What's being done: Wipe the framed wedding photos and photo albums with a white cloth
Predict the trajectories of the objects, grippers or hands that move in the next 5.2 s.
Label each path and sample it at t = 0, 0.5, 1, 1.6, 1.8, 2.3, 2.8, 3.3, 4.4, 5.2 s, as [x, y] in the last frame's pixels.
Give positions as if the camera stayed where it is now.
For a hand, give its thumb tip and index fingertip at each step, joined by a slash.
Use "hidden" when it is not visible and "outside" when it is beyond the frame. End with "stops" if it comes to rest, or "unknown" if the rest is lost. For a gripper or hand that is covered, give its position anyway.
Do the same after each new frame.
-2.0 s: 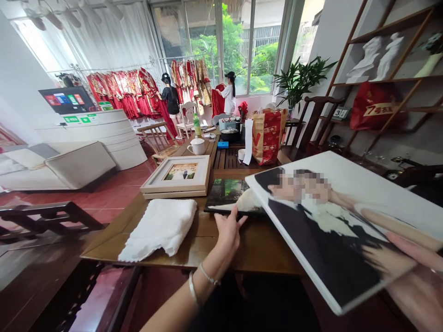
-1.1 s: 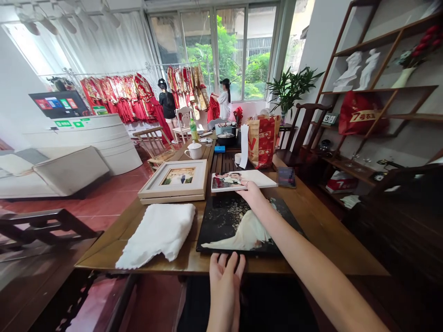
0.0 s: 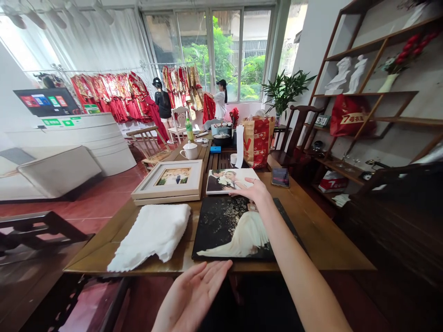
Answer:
white cloth: [153, 234] [153, 234] [153, 234] [153, 234] [153, 234] [153, 234] [153, 234] [156, 233] [220, 236] [218, 246]
left hand: [206, 264]/[217, 260] [233, 261]/[227, 238] [232, 254]/[227, 235] [226, 255]/[225, 236] [227, 258]/[225, 238] [206, 256]/[214, 234] [206, 256]/[214, 234] [154, 252]/[168, 223] [222, 255]/[241, 222] [223, 264]/[239, 230]
right hand: [242, 180]/[235, 179] [246, 182]/[233, 184] [249, 179]/[239, 178] [274, 214]/[272, 200] [273, 219]/[267, 206] [275, 219]/[271, 206] [274, 217]/[269, 208] [275, 216]/[272, 206] [271, 220]/[265, 205] [273, 223]/[266, 207]

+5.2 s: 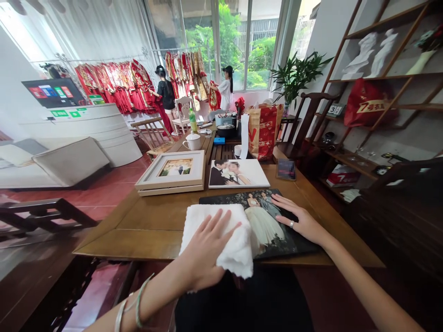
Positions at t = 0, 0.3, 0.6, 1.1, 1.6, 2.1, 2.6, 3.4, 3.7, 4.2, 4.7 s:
white cloth: [217, 238] [209, 205] [224, 252] [223, 211] [237, 209] [258, 244] [267, 253] [283, 259] [260, 213] [273, 249] [261, 238]
left hand: [221, 257]/[239, 223] [223, 210]/[225, 192] [229, 278]/[243, 228] [236, 226]/[239, 198] [252, 223]/[253, 194] [280, 276]/[279, 225] [289, 285]/[287, 231] [308, 308]/[304, 244] [283, 227]/[273, 196] [297, 286]/[293, 233] [283, 272]/[282, 224]
right hand: [276, 217]/[269, 200] [276, 217]/[269, 200] [277, 216]/[270, 200] [277, 215]/[271, 200] [278, 216]/[271, 200] [279, 215]/[272, 200] [282, 208]/[272, 197] [286, 203]/[277, 194] [285, 213]/[277, 198] stops

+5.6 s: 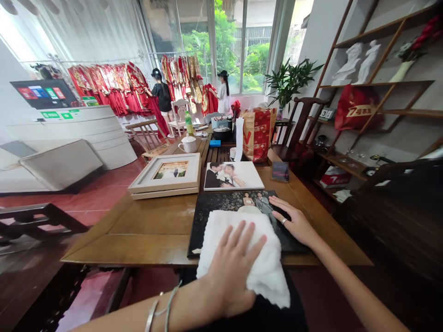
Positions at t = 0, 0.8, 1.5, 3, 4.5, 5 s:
white cloth: [242, 254] [219, 243] [213, 229] [232, 203] [245, 215] [247, 196]
left hand: [253, 282]/[264, 234] [224, 265]/[241, 227] [224, 253]/[235, 221] [248, 217]/[248, 193] [258, 232]/[267, 213] [261, 211]/[265, 194]

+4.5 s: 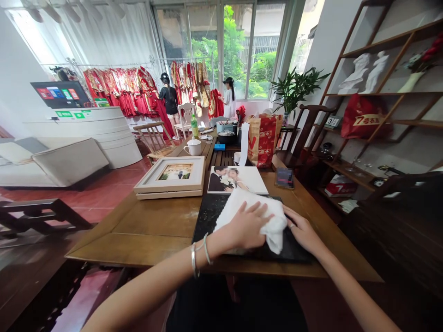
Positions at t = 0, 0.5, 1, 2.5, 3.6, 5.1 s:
white cloth: [251, 219] [252, 200] [272, 244] [267, 244] [239, 204] [224, 208]
left hand: [265, 237]/[274, 219] [267, 216]/[271, 199] [300, 275]/[287, 232] [289, 272]/[281, 226] [254, 221]/[253, 196] [236, 220]/[242, 203]

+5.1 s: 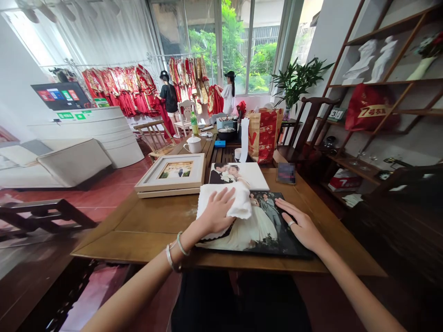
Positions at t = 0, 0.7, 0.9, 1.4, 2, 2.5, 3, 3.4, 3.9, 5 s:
white cloth: [222, 206] [220, 218] [216, 209] [217, 239] [212, 227] [208, 212] [209, 251] [209, 206] [237, 244] [236, 228]
left hand: [235, 217]/[241, 200] [225, 235]/[237, 210] [225, 222]/[231, 207] [217, 263]/[237, 230] [219, 248]/[229, 219] [217, 229]/[223, 208] [209, 281]/[227, 233] [225, 211]/[223, 194] [249, 271]/[257, 227] [245, 255]/[255, 219]

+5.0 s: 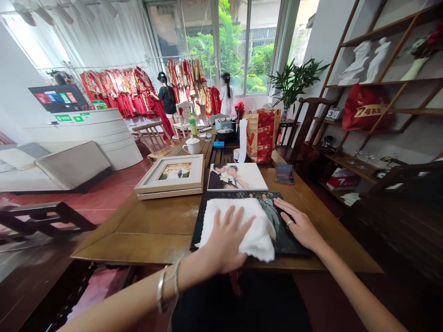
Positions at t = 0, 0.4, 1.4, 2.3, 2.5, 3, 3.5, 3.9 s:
white cloth: [235, 228] [240, 220] [219, 248] [243, 245] [240, 215] [256, 247] [249, 201] [263, 243]
left hand: [245, 254]/[254, 219] [252, 248]/[258, 212] [218, 274]/[241, 236] [249, 273]/[264, 233] [252, 238]/[258, 209] [266, 278]/[275, 232] [264, 216]/[264, 194] [280, 274]/[281, 230]

